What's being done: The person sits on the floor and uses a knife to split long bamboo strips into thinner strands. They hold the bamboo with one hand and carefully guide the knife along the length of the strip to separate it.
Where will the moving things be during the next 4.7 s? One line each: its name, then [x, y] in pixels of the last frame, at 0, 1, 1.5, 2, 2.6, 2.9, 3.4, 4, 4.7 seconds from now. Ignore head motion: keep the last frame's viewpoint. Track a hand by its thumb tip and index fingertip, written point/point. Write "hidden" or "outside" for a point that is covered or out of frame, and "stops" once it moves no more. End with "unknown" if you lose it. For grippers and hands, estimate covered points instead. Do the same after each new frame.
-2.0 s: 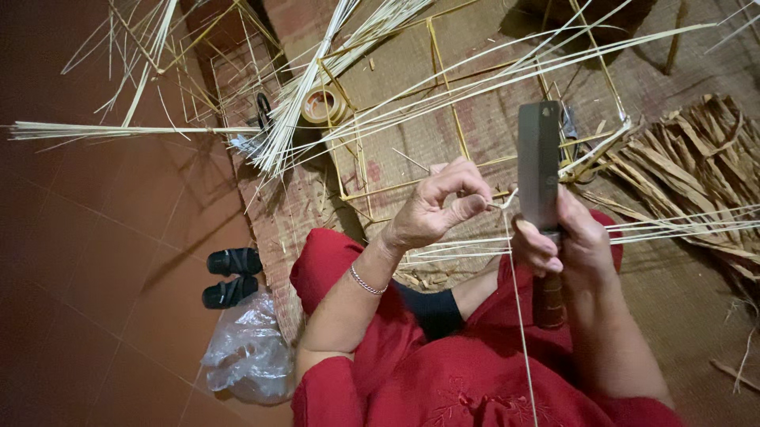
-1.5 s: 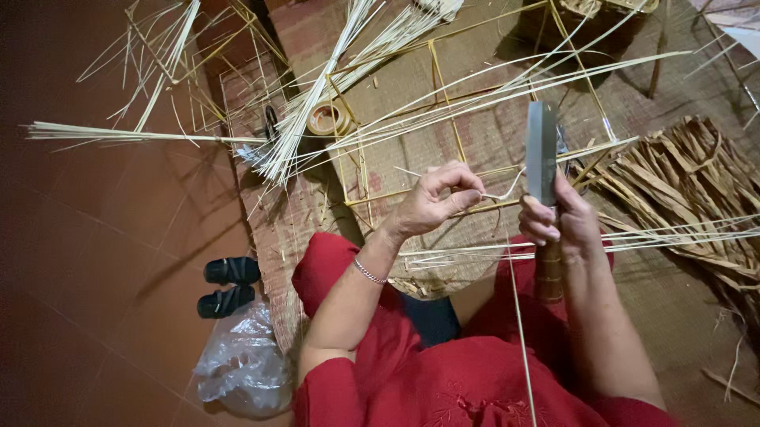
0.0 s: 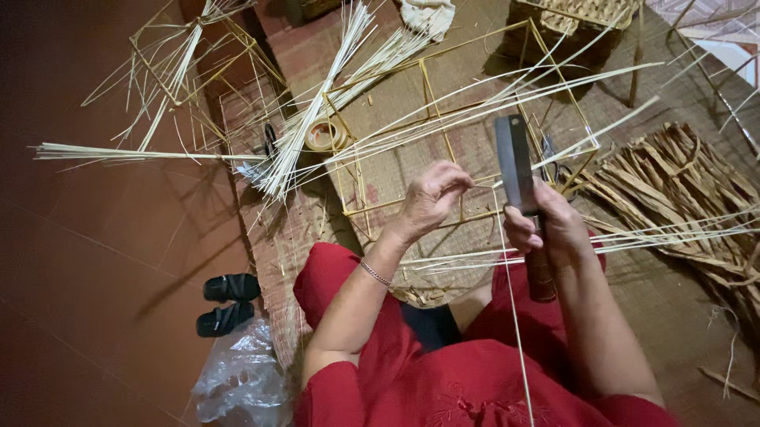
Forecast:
wooden-handled knife: [525, 206] [531, 207] [541, 209] [549, 206] [503, 226] [521, 243] [504, 329] [562, 267] [555, 206]
long bamboo strip: [534, 167] [549, 167] [568, 171] [582, 163] [555, 167] [607, 177] [619, 218] [623, 187] [583, 164]
short bamboo offcut: hidden hidden hidden hidden [620, 255] [671, 340] stops
left hand: [466, 187]/[469, 182] [475, 203]/[476, 197] [471, 206]/[471, 206] [464, 195]/[464, 192] [469, 210]/[470, 214] [493, 248]/[491, 239] [482, 306]/[478, 295] [508, 259]/[514, 239] [511, 262]/[510, 244]
right hand: [541, 179]/[515, 191] [547, 180]/[524, 184] [558, 177]/[539, 190] [571, 176]/[545, 200] [513, 202]/[485, 206] [548, 236]/[503, 258] [553, 321]/[515, 340] [596, 256]/[529, 277] [587, 193]/[540, 196]

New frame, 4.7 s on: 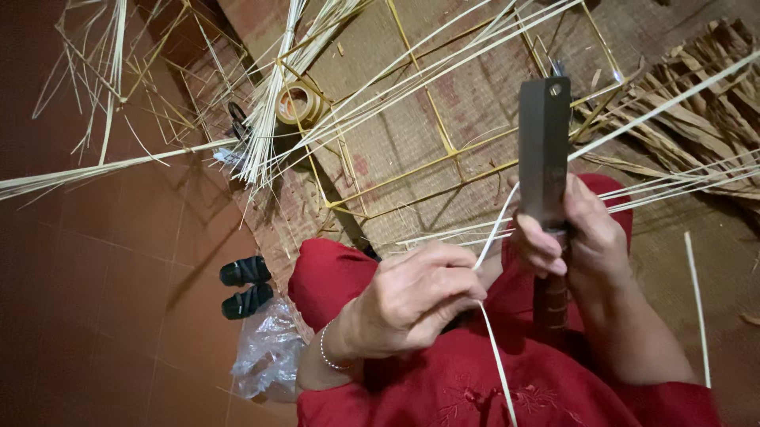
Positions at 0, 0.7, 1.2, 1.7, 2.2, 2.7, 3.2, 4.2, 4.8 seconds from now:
wooden-handled knife: [545, 202] [510, 176] [588, 146] [648, 58] [591, 36] [584, 1] [561, 20] [591, 28] outside
long bamboo strip: [576, 154] [576, 99] [526, 31] [477, 92] [443, 73] [423, 82] [428, 86] hidden hidden
bunch of thin split bamboo strands: [422, 77] [422, 77] [422, 77] [422, 77] [422, 77] [422, 77] [422, 77] [443, 43] [509, 30]
left hand: [483, 300]/[477, 285] [421, 174]/[423, 176] [371, 169]/[377, 154] [319, 202]/[323, 195] [287, 213]/[289, 208] [262, 209]/[262, 206] [254, 207]/[252, 201] [358, 107]/[360, 96] [365, 112]/[368, 49]
right hand: [585, 184]/[526, 188] [534, 153]/[494, 158] [624, 124]/[545, 102] [691, 15]/[607, 24] outside/[569, 19] outside outside/[549, 13] outside/[563, 17] outside/[746, 123]

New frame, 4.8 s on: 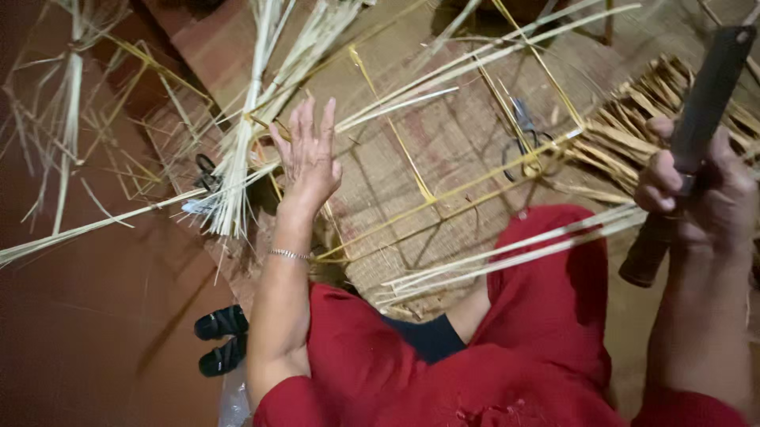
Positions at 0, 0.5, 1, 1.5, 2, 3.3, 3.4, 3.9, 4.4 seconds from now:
wooden-handled knife: [689, 160] [715, 220] [645, 268] [524, 237] [521, 216] [648, 175] [674, 176] [751, 168] [587, 211]
long bamboo strip: hidden hidden [601, 194] [579, 190] [575, 173] [521, 171] [519, 171] hidden hidden
small bunch of long bamboo strips: [564, 235] [622, 203] [692, 240] stops
left hand: [334, 154]/[330, 99] [483, 242]/[484, 236] [481, 222]/[484, 217] [461, 227]/[464, 222] [418, 221]/[418, 220] [351, 213]/[350, 211] [343, 212]/[344, 211] [303, 195]/[306, 196] [149, 277]/[148, 261]
right hand: [729, 131]/[663, 140] [754, 195]/[701, 193] [666, 219]/[631, 208] [524, 231]/[514, 215] [526, 214]/[519, 194] [661, 170]/[659, 150] [688, 165]/[684, 146] outside [591, 210]/[567, 188]

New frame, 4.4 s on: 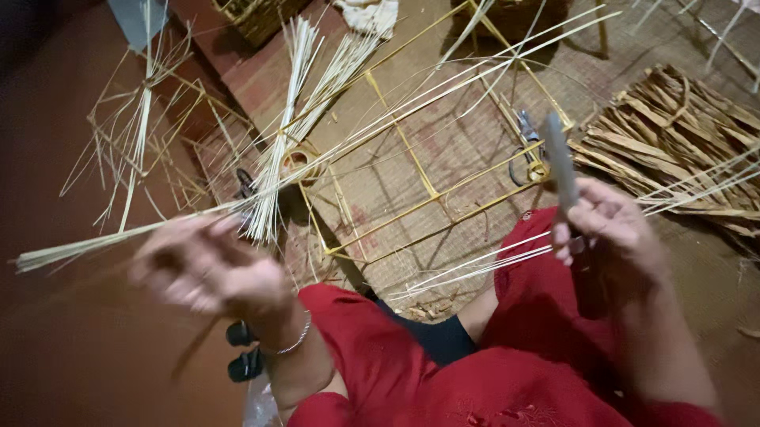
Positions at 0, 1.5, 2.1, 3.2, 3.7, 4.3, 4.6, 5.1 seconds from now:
wooden-handled knife: [572, 213] [469, 227] [498, 210] [487, 212] [512, 199] [573, 174] [456, 227] [483, 208]
long bamboo strip: hidden [502, 180] [511, 168] [440, 197] [365, 228] [399, 193] [404, 207] [413, 212]
left hand: [188, 238]/[187, 228] [426, 221]/[433, 211] [395, 226]/[397, 218] [405, 224]/[407, 218] [384, 227]/[384, 224] [369, 215]/[371, 213] [396, 214]/[404, 213] [402, 219]/[407, 220]
right hand: [575, 211]/[554, 193] [468, 225]/[463, 205] [495, 206]/[495, 182] [483, 207]/[485, 185] [510, 194]/[509, 170] [570, 159]/[573, 134] [452, 223]/[441, 191] [481, 202]/[478, 185]

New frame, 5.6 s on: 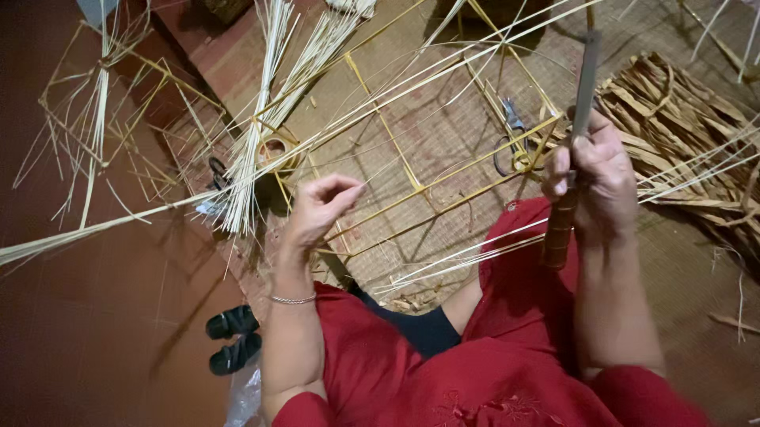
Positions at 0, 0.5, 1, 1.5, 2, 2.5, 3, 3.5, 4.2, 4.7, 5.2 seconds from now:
wooden-handled knife: [575, 152] [449, 206] [445, 209] [499, 177] [484, 187] [541, 163] [474, 202] [479, 194] [537, 168] [601, 151] [474, 198]
long bamboo strip: [368, 183] [447, 172] [464, 167] [438, 179] [423, 187] [382, 199] [409, 191] [417, 191] [401, 187] [371, 182] [408, 194]
left hand: [359, 193]/[362, 190] [407, 203]/[406, 200] [408, 202]/[410, 200] [374, 210]/[375, 211] [389, 205]/[391, 204] [362, 211]/[364, 210] [398, 195]/[401, 193] [402, 203]/[402, 194] [377, 197]/[378, 190] [362, 190]/[362, 186] [393, 201]/[395, 198]
right hand: [571, 140]/[567, 117] [446, 202]/[442, 184] [438, 202]/[434, 190] [503, 171]/[499, 154] [486, 180]/[483, 163] [542, 154]/[547, 135] [469, 197]/[460, 167] [478, 187]/[475, 166] [542, 159]/[539, 134] [600, 132]/[603, 122] [470, 186]/[464, 170]

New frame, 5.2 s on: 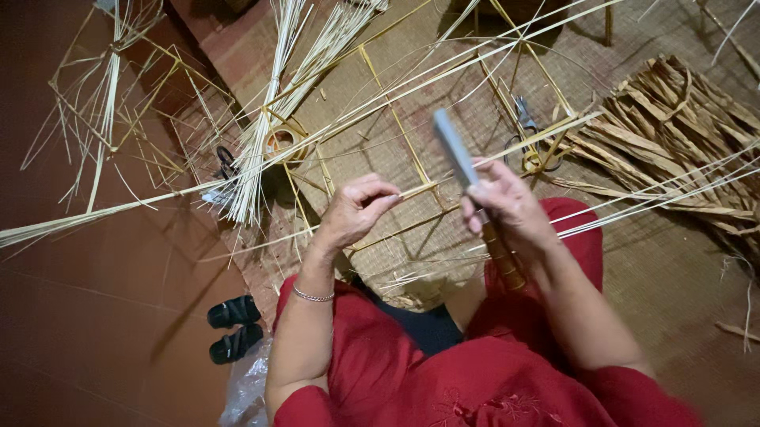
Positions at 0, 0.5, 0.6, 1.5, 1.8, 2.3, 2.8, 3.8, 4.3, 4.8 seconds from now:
wooden-handled knife: [476, 197] [569, 160] [573, 159] [516, 175] [463, 206] [538, 167] [608, 153] [697, 195] [707, 209] [704, 210]
long bamboo strip: [410, 192] [388, 193] [393, 192] [460, 167] [478, 169] [470, 163] [439, 172] hidden hidden hidden
small bunch of long bamboo strips: [594, 217] [594, 217] [594, 217] [594, 217] [594, 217] [594, 217] [594, 217] [594, 217] [621, 199] [634, 201]
left hand: [395, 199]/[397, 196] [375, 201]/[378, 198] [376, 200]/[378, 199] [390, 197]/[393, 198] [406, 201]/[410, 199] [365, 200]/[369, 200] [344, 197]/[348, 196] [355, 130]/[352, 113] [483, 249]/[482, 244] [494, 246]/[493, 246]
right hand: [473, 184]/[467, 169] [575, 149]/[561, 134] [585, 142]/[570, 129] [520, 168]/[518, 147] [461, 201]/[456, 187] [542, 159]/[542, 137] [619, 143]/[622, 123] [707, 183]/[700, 166] [730, 199]/[718, 181] [721, 199]/[715, 180]

